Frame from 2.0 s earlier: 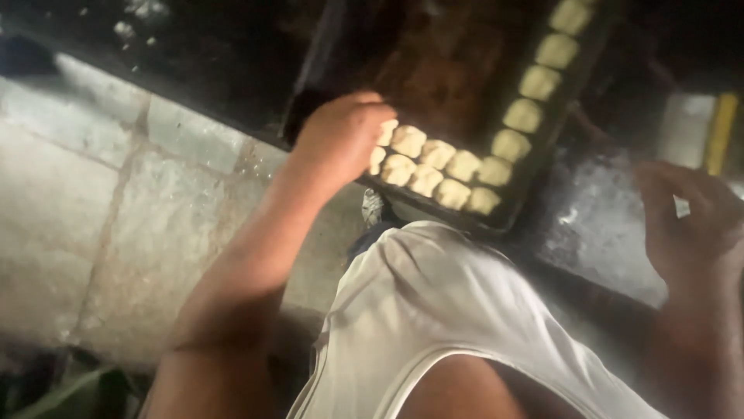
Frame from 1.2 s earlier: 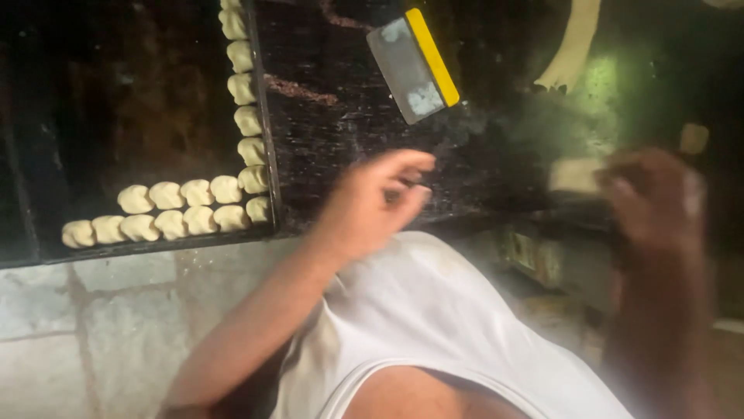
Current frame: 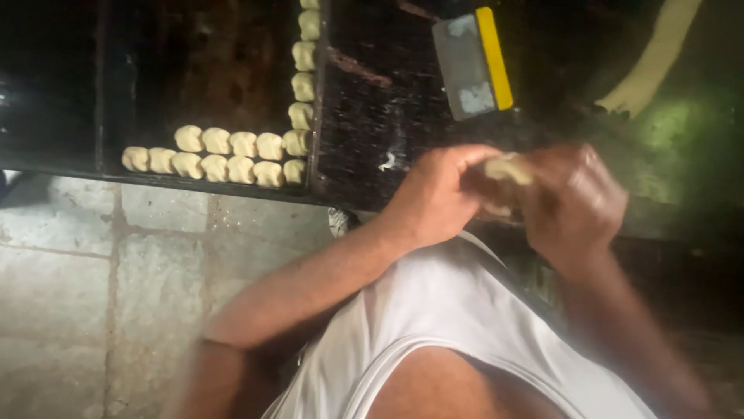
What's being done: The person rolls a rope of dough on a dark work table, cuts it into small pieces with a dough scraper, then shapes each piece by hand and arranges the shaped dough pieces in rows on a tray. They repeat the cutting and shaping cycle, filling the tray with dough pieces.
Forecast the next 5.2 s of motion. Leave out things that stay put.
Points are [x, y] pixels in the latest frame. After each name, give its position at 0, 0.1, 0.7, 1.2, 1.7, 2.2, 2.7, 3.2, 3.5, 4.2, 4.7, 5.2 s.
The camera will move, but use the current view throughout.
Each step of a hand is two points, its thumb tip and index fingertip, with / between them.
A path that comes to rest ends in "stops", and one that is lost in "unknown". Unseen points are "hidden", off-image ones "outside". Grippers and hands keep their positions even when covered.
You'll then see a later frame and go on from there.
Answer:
small dough piece: [507, 172] [494, 163] [468, 153] [492, 156] [439, 175] [460, 182] [365, 129] [287, 136] [237, 140] [207, 135] [185, 142] [185, 142]
small dough piece: outside outside outside outside outside hidden hidden hidden hidden hidden hidden [597, 195]
left hand: [500, 194]/[513, 157] [491, 184]/[506, 156] [471, 161]/[478, 134] [491, 174]/[497, 140] [444, 180]/[438, 175] [298, 149]/[280, 105] [150, 167]/[124, 143] [214, 156]/[213, 139] [238, 145]/[246, 140] [200, 134]/[208, 123] [249, 140]/[244, 104] [424, 200]/[428, 175]
right hand: [526, 166]/[523, 159] [527, 182]/[514, 175] [647, 127]/[643, 122] [512, 193]/[517, 175] [441, 165]/[440, 135] [474, 173]/[478, 157] [386, 121]/[394, 110] [259, 117]/[251, 99] [430, 124]/[428, 115] [588, 179]/[583, 167] [698, 204]/[699, 173] [609, 199]/[615, 190]

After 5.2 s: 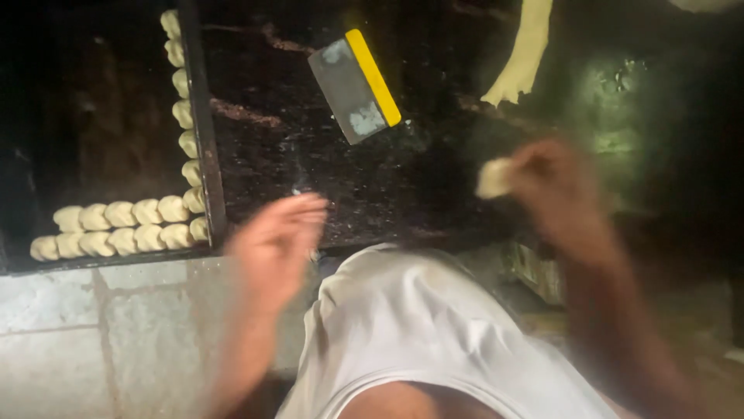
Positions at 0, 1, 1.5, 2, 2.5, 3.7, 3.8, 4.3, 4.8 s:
small dough piece: [496, 177] [265, 186] [271, 186] [274, 180] [308, 184] [283, 174] [267, 181] [264, 200] [323, 168]
left hand: [310, 224]/[311, 197] [289, 186]/[281, 157] [298, 202]/[297, 180] [286, 171]/[289, 159] [317, 200]/[302, 168] [304, 178]/[303, 156] [300, 188]/[301, 162] [299, 190]/[308, 178] [187, 212]/[157, 172]
right hand: [511, 179]/[514, 168] [382, 214]/[372, 207] [328, 171]/[323, 155] [335, 195]/[315, 185] [352, 176]/[355, 158] [368, 209]/[363, 192] [335, 202]/[318, 192] [295, 186]/[280, 174] [359, 150]/[357, 138]

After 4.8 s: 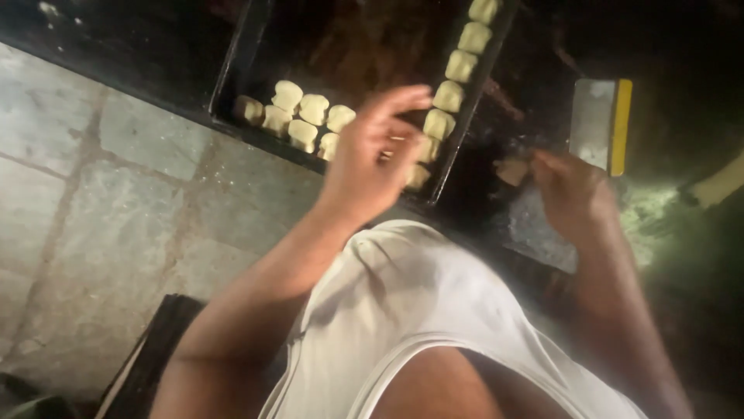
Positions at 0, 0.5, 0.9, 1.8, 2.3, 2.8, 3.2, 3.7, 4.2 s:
long rope of dough: [721, 184] [721, 184] [721, 184] [721, 184] outside [739, 268] [742, 266] [717, 248] [702, 231]
small dough piece: [511, 171] [497, 121] [298, 104] [309, 84] stops
left hand: [422, 143]/[425, 90] [259, 120]/[246, 92] [268, 132]/[259, 102] [465, 145]/[479, 122] [653, 254]/[682, 216] [627, 254]/[671, 238] [626, 247]/[653, 225] [613, 236]/[627, 224] [584, 219]/[594, 205]
right hand: [536, 172]/[533, 160] [507, 134]/[519, 119] [327, 104]/[327, 85] unknown

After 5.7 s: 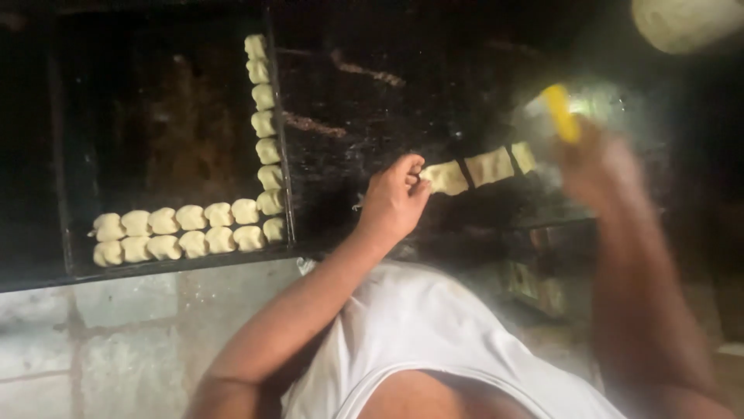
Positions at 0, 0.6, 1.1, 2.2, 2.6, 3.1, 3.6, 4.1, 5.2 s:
dough scraper with yellow handle: [551, 119] [663, 100] [649, 118] stops
long rope of dough: [500, 164] [572, 148] stops
small dough piece: [443, 178] [432, 178] [456, 191] [424, 200] [449, 191] [412, 184] [399, 186] [414, 181] hidden
left hand: [428, 180]/[422, 160] [426, 184]/[415, 153] [433, 186]/[433, 166] [412, 205]/[414, 194] [448, 214]/[451, 189] [421, 194]/[425, 173] [326, 195]/[298, 146] [213, 221]/[189, 194] [274, 178]/[268, 155]
right hand: [556, 141]/[574, 132] [655, 103]/[676, 95] [474, 186]/[469, 175] [442, 192]/[442, 189] [460, 183]/[470, 168] [428, 205]/[430, 193] [418, 174]/[412, 167] [431, 168]/[423, 166] [563, 131]/[562, 118]

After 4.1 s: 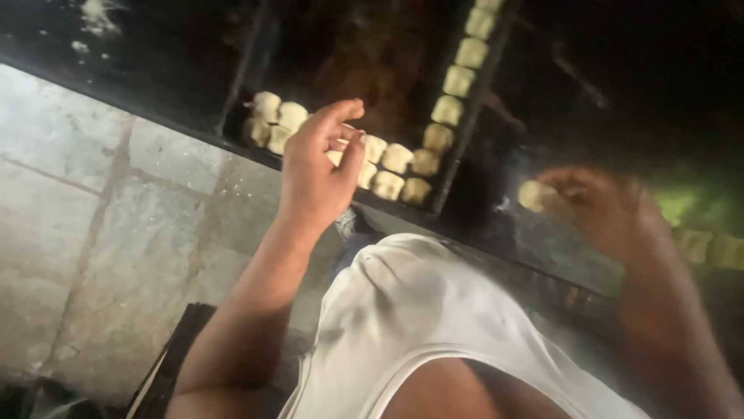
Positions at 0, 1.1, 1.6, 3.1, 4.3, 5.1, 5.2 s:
small dough piece: [535, 196] hidden [429, 137] stops
small dough piece: [642, 213] [642, 213] [595, 242] [544, 199] [518, 205] [398, 149] [406, 153]
left hand: [362, 138]/[358, 102] [416, 128]/[420, 104] [564, 241]/[563, 216] [516, 207]/[510, 189] [413, 149]/[423, 107] [392, 142]/[396, 121] [398, 152]/[409, 129]
right hand: [556, 191]/[540, 186] [681, 217]/[683, 205] [587, 237]/[595, 225] [544, 191]/[545, 177] [526, 199]/[529, 195] [455, 148]/[465, 147] [456, 151]/[460, 149]

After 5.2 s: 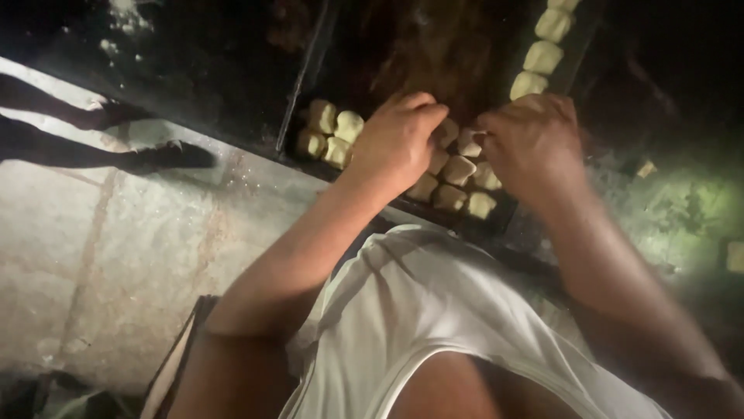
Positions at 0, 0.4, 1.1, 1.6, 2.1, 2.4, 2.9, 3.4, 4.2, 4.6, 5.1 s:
small dough piece: [444, 133] [443, 126] [424, 110] [411, 97] stops
small dough piece: [736, 255] [736, 255] [739, 231] [742, 230] [628, 186] [603, 149] [610, 166] [637, 194] [582, 182] [609, 180] [609, 184]
left hand: [428, 133]/[441, 108] [428, 120]/[440, 112] [435, 114]/[440, 98] [588, 225]/[595, 191] [553, 184]/[555, 176] [544, 161]/[544, 142] [560, 172]/[573, 163] [573, 172]/[581, 166] [525, 182]/[503, 184] [554, 187]/[563, 175] [552, 188]/[545, 156]
right hand: [486, 133]/[491, 130] [531, 155]/[529, 145] [699, 230]/[701, 211] [657, 228]/[675, 216] [596, 163]/[599, 152] [556, 178]/[559, 166] [564, 187]/[582, 168] [564, 207]/[578, 197] [585, 164]/[601, 142] [564, 178]/[578, 169] [578, 187]/[584, 162]

